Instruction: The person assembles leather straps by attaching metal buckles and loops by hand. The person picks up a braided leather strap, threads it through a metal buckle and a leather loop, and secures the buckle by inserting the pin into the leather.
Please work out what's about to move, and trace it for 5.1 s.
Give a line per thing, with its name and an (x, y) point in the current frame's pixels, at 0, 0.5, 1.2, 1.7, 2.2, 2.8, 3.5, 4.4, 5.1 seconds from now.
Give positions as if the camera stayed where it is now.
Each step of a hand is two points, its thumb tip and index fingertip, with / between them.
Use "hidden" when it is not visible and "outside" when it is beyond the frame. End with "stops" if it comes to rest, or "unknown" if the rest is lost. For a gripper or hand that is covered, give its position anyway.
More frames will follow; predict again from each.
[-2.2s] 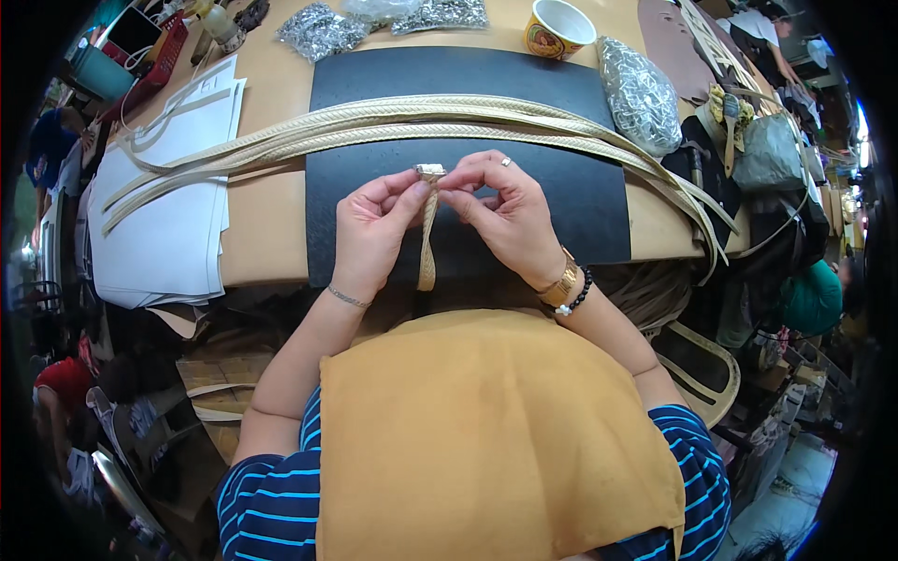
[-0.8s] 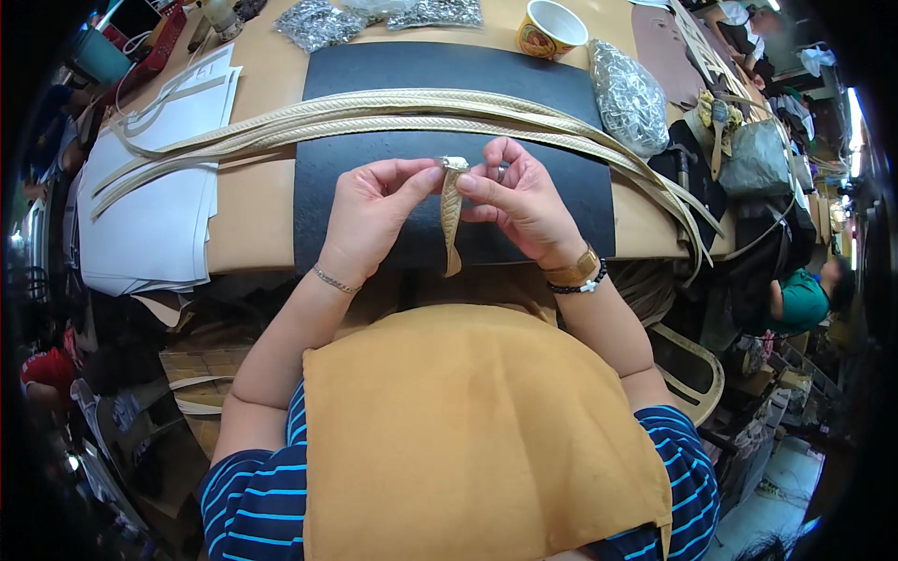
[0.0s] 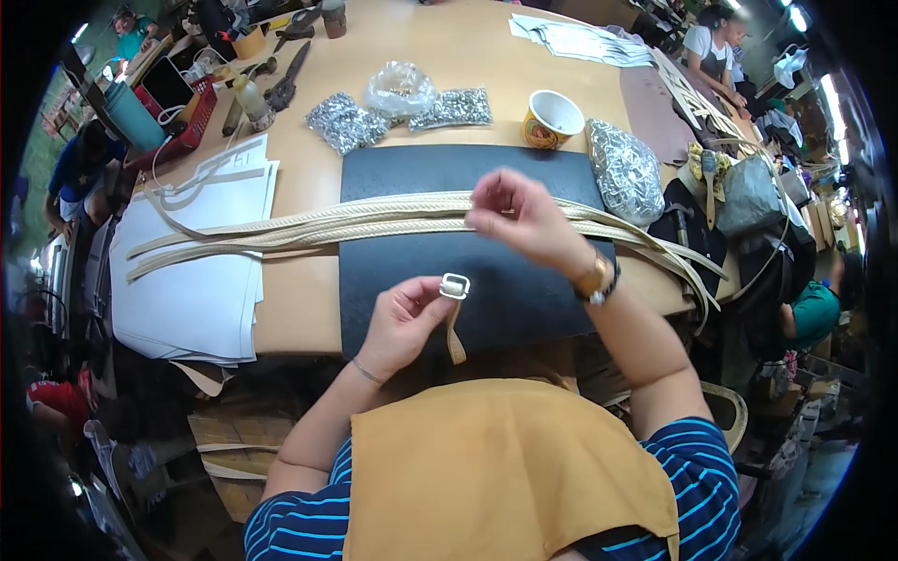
beige braided leather strap: (453, 337) (453, 334) (455, 335) (455, 336) (457, 336) (465, 346) hidden (492, 352) (480, 343)
silver metal buckle: (455, 286) (462, 287) (465, 290) (466, 291) (468, 290) (486, 334) (513, 368) (493, 348) (480, 320)
small metal pin: hidden hidden hidden hidden hidden (487, 315) (506, 357) hidden hidden
left hand: (452, 298)/(457, 285) (459, 299)/(460, 287) (462, 300)/(461, 289) (462, 304)/(462, 292) (463, 302)/(463, 290) (467, 335)/(479, 328) (482, 367)/(498, 365) (481, 348)/(480, 341) (473, 326)/(466, 313)
right hand: (474, 218)/(477, 202) (466, 100)/(463, 98) (474, 107)/(470, 106) (467, 107)/(467, 107) (470, 102)/(467, 94) (498, 315)/(495, 306) (520, 357)/(517, 349) (506, 352)/(502, 332) (490, 335)/(486, 310)

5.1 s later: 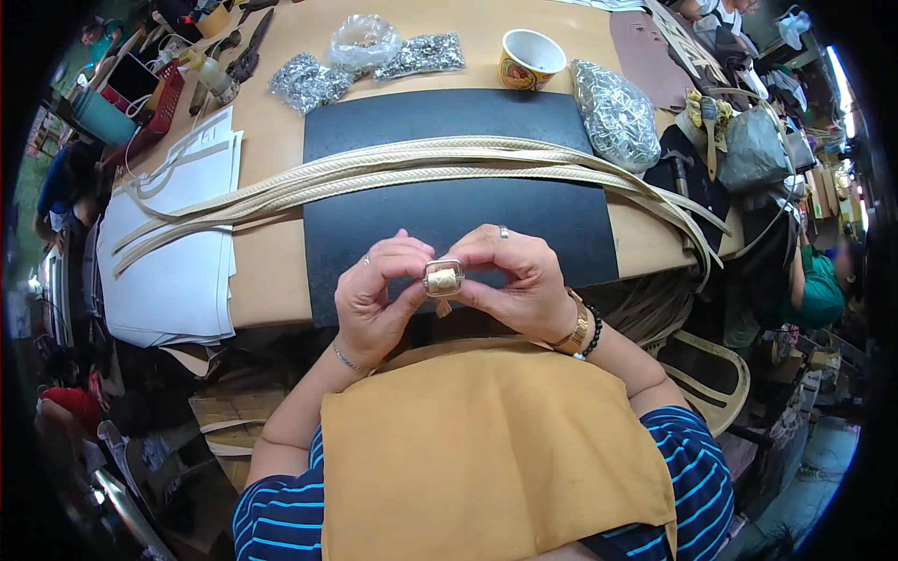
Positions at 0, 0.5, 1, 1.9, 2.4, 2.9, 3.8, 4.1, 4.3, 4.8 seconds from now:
beige braided leather strap: (443, 304) (444, 302) (450, 300) (397, 368) (339, 377) (167, 456) (238, 454) (232, 460) stops
left hand: (437, 285)/(427, 271) (433, 278)/(426, 270) (430, 273)/(430, 259) (363, 470)/(361, 463) (360, 461)/(354, 449) (182, 506)/(122, 462) (168, 454)/(171, 470) (190, 394)/(180, 387) (189, 334)/(178, 315) (406, 205)/(424, 193)
right hand: (455, 295)/(447, 267) (454, 277)/(448, 251) (447, 275)/(441, 248) unknown

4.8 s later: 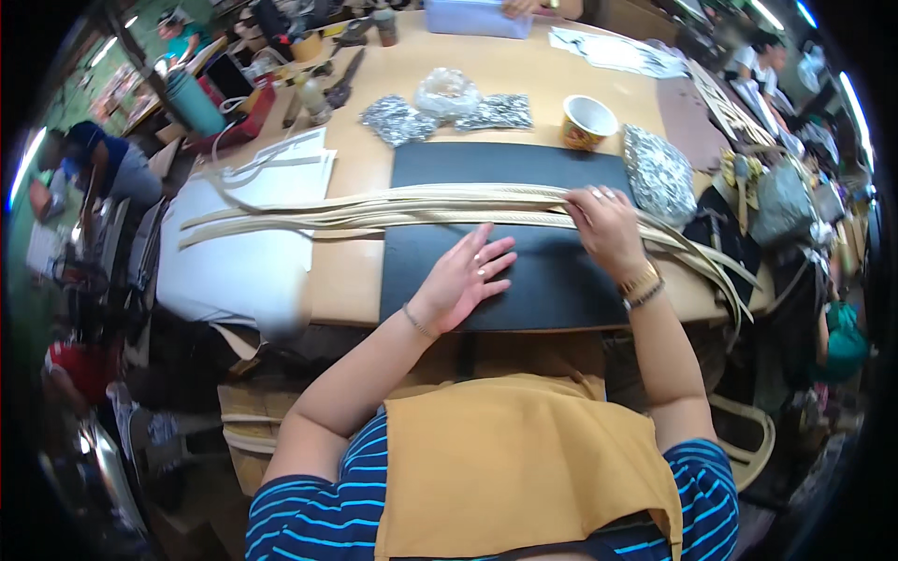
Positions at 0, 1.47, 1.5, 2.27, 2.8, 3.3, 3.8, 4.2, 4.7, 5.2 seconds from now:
beige braided leather strap: (470, 213) (474, 348) (475, 349) (478, 351) (476, 344) (539, 322) (591, 304) (509, 327) (546, 356) (502, 301)
left hand: (481, 231)/(494, 226) (354, 220)/(364, 206) (359, 222)/(365, 206) (331, 225)/(350, 216) (268, 232)/(274, 221) (475, 322)/(474, 255) (484, 357)/(493, 368) (418, 378)/(418, 381) (431, 375)/(440, 354) (487, 268)/(502, 259)
right hand: (568, 211)/(574, 203) (619, 416)/(625, 426) (619, 417)/(625, 427) (620, 416)/(628, 427) (645, 423)/(652, 426) (580, 335)/(589, 311) (756, 261)/(719, 222) (636, 252)/(625, 251) (582, 276)/(571, 287) (516, 316)/(505, 334)

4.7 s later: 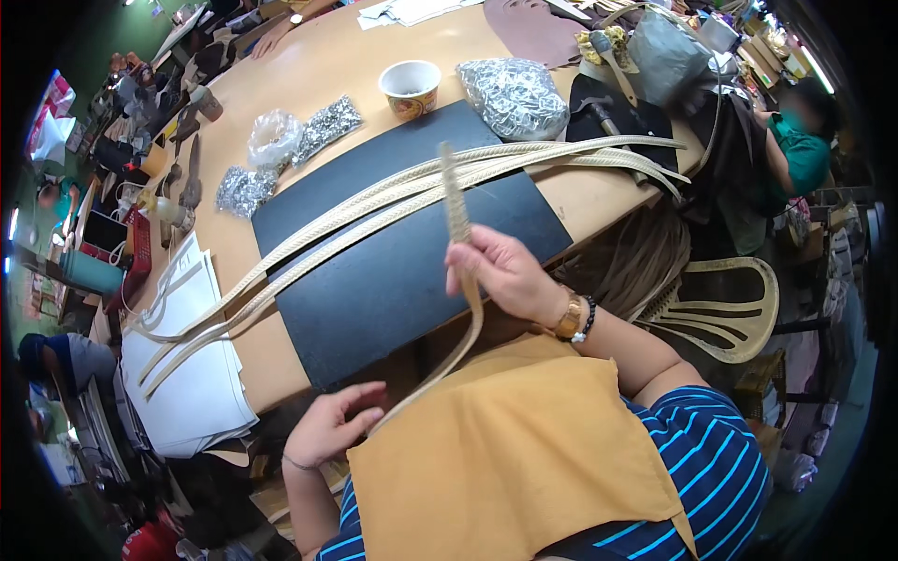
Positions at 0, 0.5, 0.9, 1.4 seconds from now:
beige braided leather strap: (460, 351) (393, 318) (398, 331) (403, 343)
left hand: (379, 412)/(380, 386) (360, 298)/(376, 277) (341, 304)/(370, 298) (335, 311)/(352, 340)
right hand: (454, 254)/(452, 269) (412, 327)/(416, 347) (408, 315)/(408, 349) (404, 353)/(417, 345)

